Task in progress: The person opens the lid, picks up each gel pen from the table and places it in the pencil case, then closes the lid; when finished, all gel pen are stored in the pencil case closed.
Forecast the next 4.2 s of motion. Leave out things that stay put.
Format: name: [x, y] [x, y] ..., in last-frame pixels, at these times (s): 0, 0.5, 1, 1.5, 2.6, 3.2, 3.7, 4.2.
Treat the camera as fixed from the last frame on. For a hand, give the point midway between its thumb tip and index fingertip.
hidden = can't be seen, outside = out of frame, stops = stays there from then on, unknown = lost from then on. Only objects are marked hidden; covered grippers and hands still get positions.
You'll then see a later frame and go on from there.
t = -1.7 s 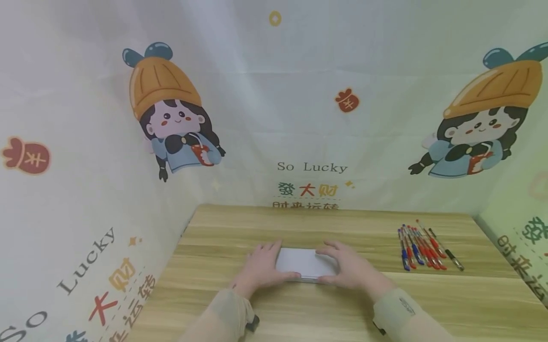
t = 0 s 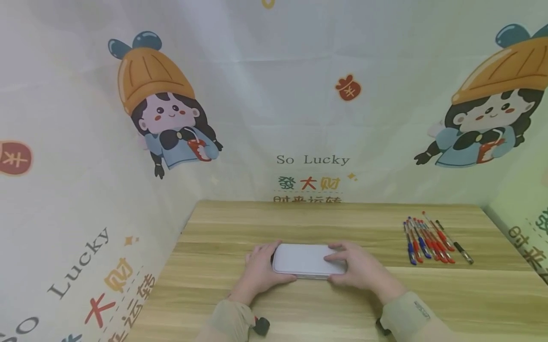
pale lavender pencil case: [308, 261] [308, 260] [310, 262] [310, 258] [310, 249] stops
right hand: [317, 262] [317, 259] [320, 249] [320, 234] [318, 213] [317, 213] [316, 216] [331, 208]

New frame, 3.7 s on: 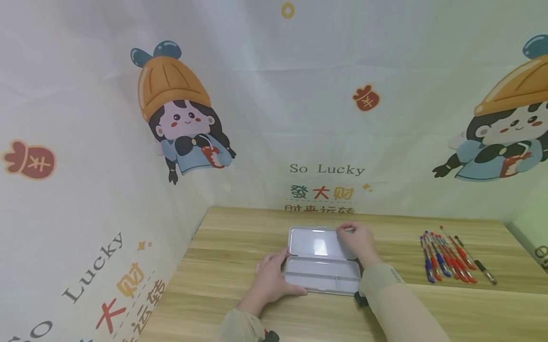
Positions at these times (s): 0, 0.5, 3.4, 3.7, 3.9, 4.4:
black gel pen: [475, 260] [475, 260] hidden [470, 251] [448, 239] [387, 231]
right hand: [328, 225] [344, 218] unknown

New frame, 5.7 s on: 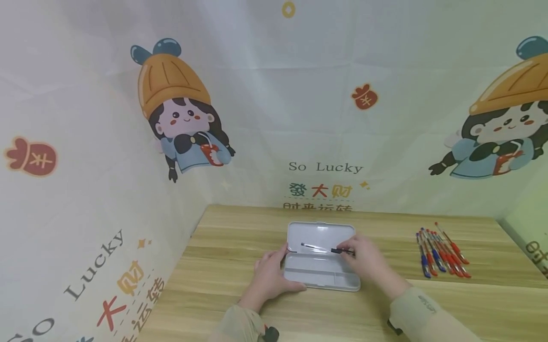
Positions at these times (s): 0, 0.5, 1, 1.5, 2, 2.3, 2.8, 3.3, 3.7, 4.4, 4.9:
black gel pen: [328, 250] [323, 256] stops
right hand: [329, 247] [323, 252] [324, 255] [323, 248] [339, 230] [362, 225] [411, 226] [438, 234] [442, 238] [444, 247] [442, 249]

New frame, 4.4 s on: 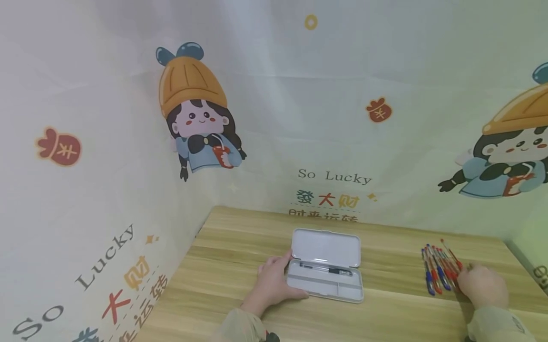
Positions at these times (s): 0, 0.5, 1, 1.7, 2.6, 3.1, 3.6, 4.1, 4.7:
red gel pen: [456, 260] [458, 261] [459, 263] [436, 249] [388, 240] [358, 243] [338, 251] [329, 262] [327, 269]
right hand: [450, 264] [448, 266] [448, 269] [429, 252] [381, 241] [355, 244] [339, 251] [331, 260] [328, 267]

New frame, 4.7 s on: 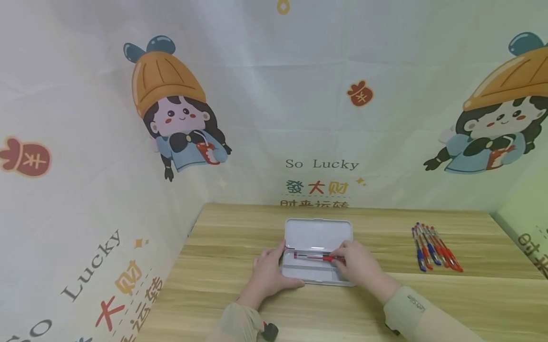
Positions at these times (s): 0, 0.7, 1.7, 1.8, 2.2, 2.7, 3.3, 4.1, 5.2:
right hand: [321, 255] [322, 255] [338, 230] [343, 227] [368, 221] [407, 221] [430, 232] [435, 246] [432, 246]

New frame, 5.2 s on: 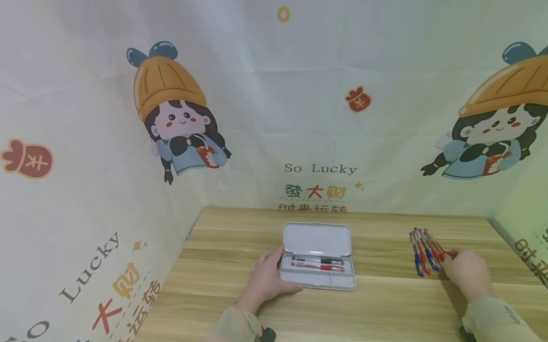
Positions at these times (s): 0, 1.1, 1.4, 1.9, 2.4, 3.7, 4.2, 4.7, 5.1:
red gel pen: [440, 249] [397, 236] [380, 236] [347, 242] [328, 248] [318, 262] stops
right hand: [430, 250] [386, 236] [371, 236] [342, 241] [323, 248] [314, 258] [318, 254] [335, 237] [355, 229]

